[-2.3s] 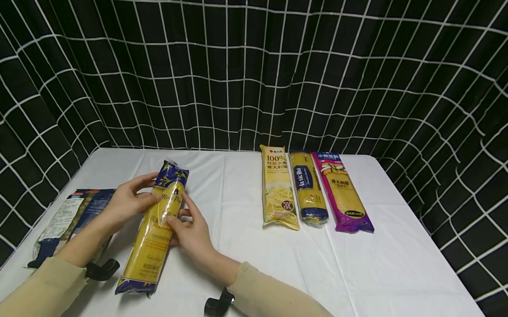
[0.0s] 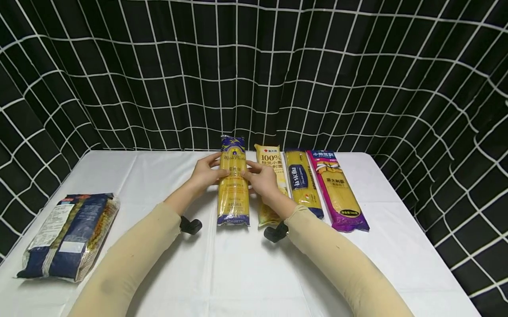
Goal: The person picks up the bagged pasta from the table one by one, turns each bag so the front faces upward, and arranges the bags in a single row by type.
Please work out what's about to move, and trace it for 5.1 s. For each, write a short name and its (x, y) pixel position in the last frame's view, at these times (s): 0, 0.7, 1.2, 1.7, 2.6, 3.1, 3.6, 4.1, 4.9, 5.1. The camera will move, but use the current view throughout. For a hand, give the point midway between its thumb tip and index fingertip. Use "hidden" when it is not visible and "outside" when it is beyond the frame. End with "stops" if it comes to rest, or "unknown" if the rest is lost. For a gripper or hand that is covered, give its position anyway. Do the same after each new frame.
blue Agnesi fusilli bag: (71, 235) (71, 235) (71, 235) (71, 235) (71, 235) (71, 235) (69, 234) (71, 234) (87, 224) (101, 218)
left hand: (239, 161) (247, 165) (247, 166) (247, 167) (190, 161) (126, 175) (110, 189) (108, 191) (119, 187) (126, 182)
right hand: (255, 165) (262, 167) (262, 169) (262, 173) (208, 189) (147, 219) (121, 229) (113, 231) (129, 218) (139, 210)

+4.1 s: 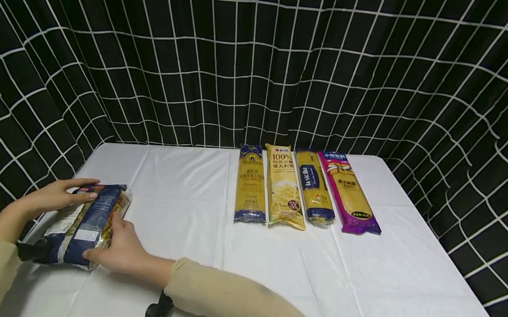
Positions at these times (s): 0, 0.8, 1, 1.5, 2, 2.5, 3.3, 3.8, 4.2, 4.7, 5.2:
blue Agnesi fusilli bag: (87, 224) (104, 215) (118, 209) (131, 206) (127, 207) (124, 205) (132, 194) (146, 194) (146, 194) (156, 189) (175, 173)
left hand: (122, 184) (133, 180) (139, 176) (149, 172) (156, 166) (147, 166) (142, 160) (157, 169) (157, 168) (164, 165) (184, 152)
right hand: (126, 223) (143, 211) (152, 204) (157, 198) (147, 198) (166, 190) (173, 184) (179, 182) (188, 182) (198, 176) (213, 162)

